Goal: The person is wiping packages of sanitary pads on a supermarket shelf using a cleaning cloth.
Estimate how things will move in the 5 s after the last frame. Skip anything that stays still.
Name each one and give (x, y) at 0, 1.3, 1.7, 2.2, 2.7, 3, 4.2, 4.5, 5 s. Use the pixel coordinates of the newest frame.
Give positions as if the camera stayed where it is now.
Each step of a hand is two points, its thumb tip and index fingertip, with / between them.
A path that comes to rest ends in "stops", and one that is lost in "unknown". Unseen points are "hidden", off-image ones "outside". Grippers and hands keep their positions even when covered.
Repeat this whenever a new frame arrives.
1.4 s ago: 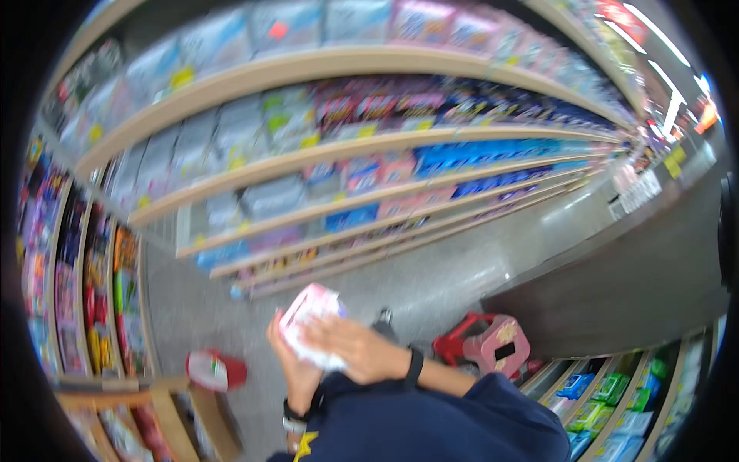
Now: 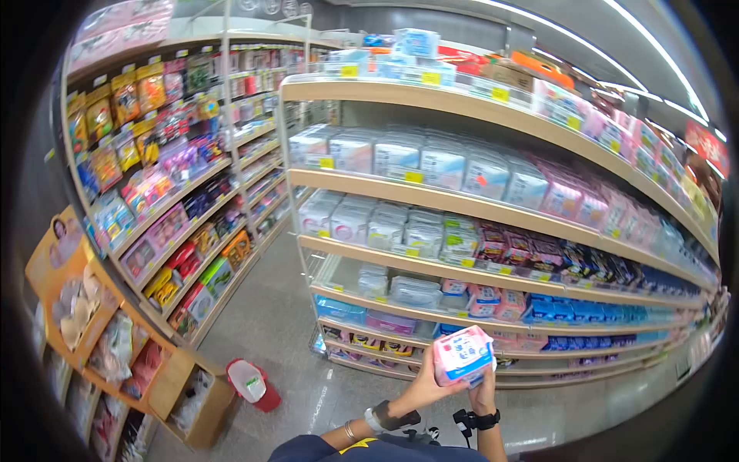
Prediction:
pink and blue sanitary pad pack: (463, 356) (392, 380) (376, 368) (414, 373) (400, 381) (397, 382) (400, 416) (397, 404) (397, 401)
white cleaning cloth: (493, 362) (448, 369) (430, 406) (449, 377) (443, 378) (426, 377) (423, 378) (463, 402) (421, 391)
left hand: (466, 383)/(444, 340) (367, 365)/(386, 362) (349, 364)/(370, 354) (378, 366)/(392, 358) (377, 372)/(389, 365) (378, 379)/(391, 371) (393, 426)/(398, 385) (390, 418)/(392, 379) (401, 412)/(400, 373)
right hand: (488, 362)/(478, 348) (462, 376)/(439, 358) (447, 400)/(431, 396) (448, 383)/(436, 364) (444, 392)/(436, 372) (420, 400)/(417, 374) (434, 392)/(418, 381) (479, 392)/(454, 401) (424, 415)/(413, 399)

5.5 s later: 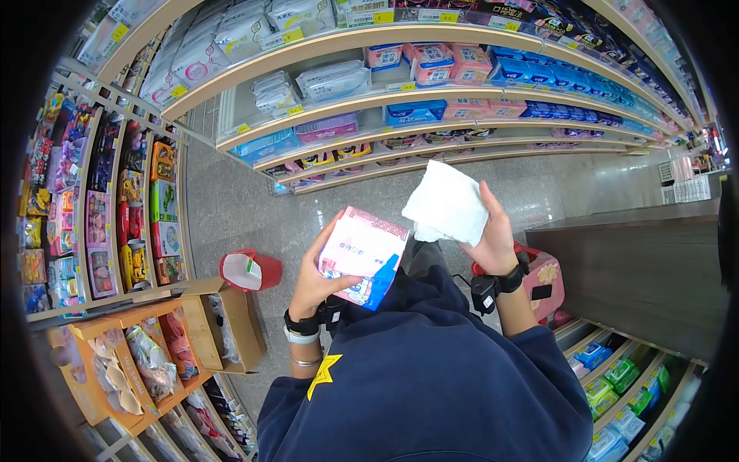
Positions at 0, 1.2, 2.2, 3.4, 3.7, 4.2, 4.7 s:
pink and blue sanitary pad pack: (363, 258) (370, 310) (382, 291) (393, 283) (385, 260) (373, 265) (361, 241)
white cleaning cloth: (446, 206) (410, 244) (431, 231) (435, 234) (448, 199) (441, 233) (439, 204)
left hand: (363, 282)/(342, 218) (338, 300)/(396, 254) (352, 293)/(402, 229) (359, 284)/(397, 233) (367, 273)/(368, 226) (366, 275)/(359, 231) (335, 233)/(342, 217)
right hand: (485, 184)/(450, 177) (422, 248)/(405, 233) (473, 241)/(442, 257) (448, 231)/(429, 220) (451, 210)/(442, 186) (450, 242)/(429, 232) (451, 221)/(433, 202)

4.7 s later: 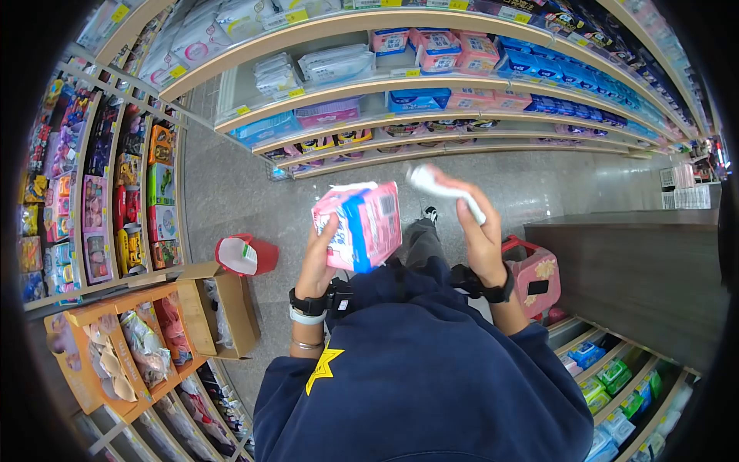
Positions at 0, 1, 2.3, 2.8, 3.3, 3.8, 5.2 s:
pink and blue sanitary pad pack: (359, 226) (334, 212) (362, 211) (368, 209) (358, 218) (381, 151) (423, 76)
white cleaning cloth: (443, 191) (407, 240) (362, 208) (419, 191) (385, 218) (414, 145) (451, 91)
left hand: (333, 217)/(341, 201) (289, 223)/(318, 196) (330, 217)/(337, 194) (332, 219)/(356, 197) (331, 222)/(339, 192) (360, 149)/(367, 137) (391, 53)/(382, 41)
right hand: (455, 209)/(437, 188) (425, 250)/(403, 224) (381, 244)/(351, 212) (427, 204)/(403, 167) (390, 242)/(374, 209) (427, 160)/(413, 133) (430, 95)/(446, 71)

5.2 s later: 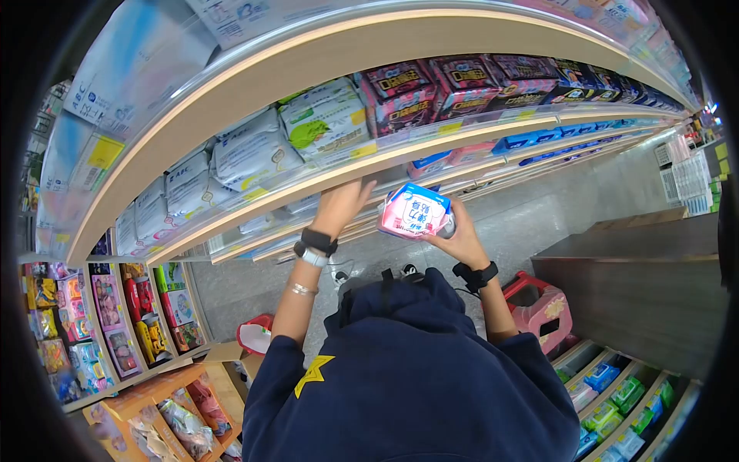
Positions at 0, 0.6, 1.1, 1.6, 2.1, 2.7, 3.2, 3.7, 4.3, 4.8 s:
pink and blue sanitary pad pack: (415, 213) (456, 229) (463, 229) (471, 203) (376, 164) (374, 145) (374, 154) (379, 160) hidden hidden
white cleaning cloth: (447, 228) (483, 243) (490, 241) (507, 215) (415, 173) hidden hidden hidden hidden (366, 187)
pink and blue sanitary pad pack: hidden hidden hidden (392, 226) (348, 294) (349, 295) (355, 288) (347, 287) (345, 283) (347, 276)
left hand: (374, 185)/(362, 166) (369, 163)/(358, 152) (379, 154)/(372, 148) (384, 245)/(384, 218) (355, 305)/(326, 291) (364, 302)/(327, 293) (371, 297)/(335, 282) (362, 298)/(327, 281) (361, 295)/(325, 276) (365, 290)/(324, 269)
right hand: (424, 237)/(439, 200) (464, 252)/(477, 220) (471, 252)/(485, 221) (483, 226)/(498, 196) (397, 159)/(399, 135) (409, 125)/(415, 106) (383, 139)/(384, 116) (376, 149)/(373, 127) (336, 206)/(331, 172) (355, 200)/(359, 169)

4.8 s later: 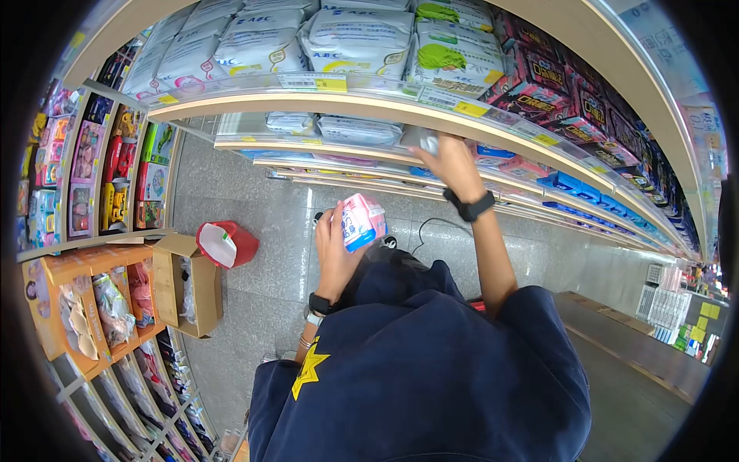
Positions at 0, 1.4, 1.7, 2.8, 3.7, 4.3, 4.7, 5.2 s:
white cleaning cloth: (428, 144) (536, 234) (494, 253) (481, 218) (495, 250) (490, 261) (487, 249) (520, 234)
pink and blue sanitary pad pack: (361, 222) (440, 221) (439, 231) (430, 231) (443, 246) (420, 235) (435, 240) (476, 231)
left hand: (369, 244)/(341, 204) (443, 249)/(406, 195) (454, 266)/(401, 211) (401, 220)/(422, 199) (408, 232)/(431, 217) (407, 225)/(409, 206) (418, 226)/(400, 198) (449, 250)/(422, 189)
right hand: (411, 150)/(429, 124) (537, 249)/(533, 222) (485, 260)/(491, 239) (483, 244)/(488, 207) (484, 246)/(473, 226) (511, 265)/(481, 241) (487, 241)/(468, 216) (521, 234)/(508, 211)

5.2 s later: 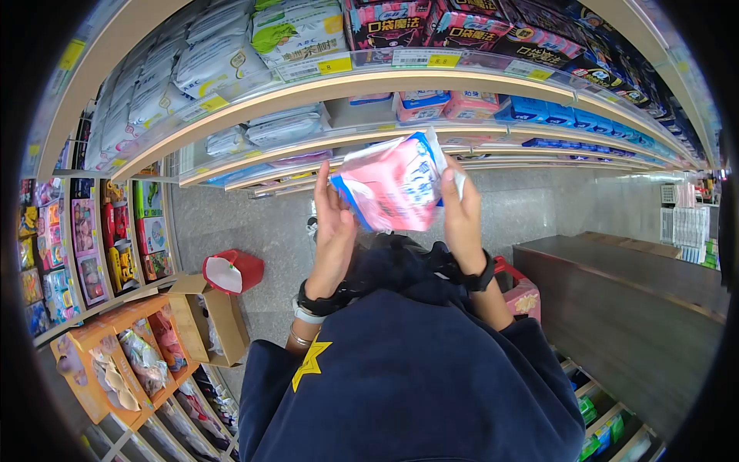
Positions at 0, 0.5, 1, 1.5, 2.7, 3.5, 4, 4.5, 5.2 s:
white cleaning cloth: (451, 173) (416, 181) (417, 163) (427, 180) (382, 193) (402, 222) (433, 189) (413, 144) hidden
pink and blue sanitary pad pack: (389, 185) (361, 196) (359, 197) (353, 186) (355, 179) (346, 174) (362, 164) (374, 124) (369, 108)
left hand: (345, 212)/(326, 161) (373, 218)/(321, 170) (375, 212)/(320, 174) (340, 190)/(330, 176) (315, 189)/(349, 172) (309, 187)/(345, 164) (344, 176)/(346, 157) (369, 157)/(339, 117) (363, 116)/(348, 94)
right hand: (448, 172)/(432, 153) (412, 185)/(397, 160) (422, 176)/(403, 161) (416, 201)/(414, 162) (371, 222)/(357, 186) (415, 235)/(402, 211) (412, 187)/(420, 148) (392, 149)/(406, 113) (384, 119)/(397, 104)

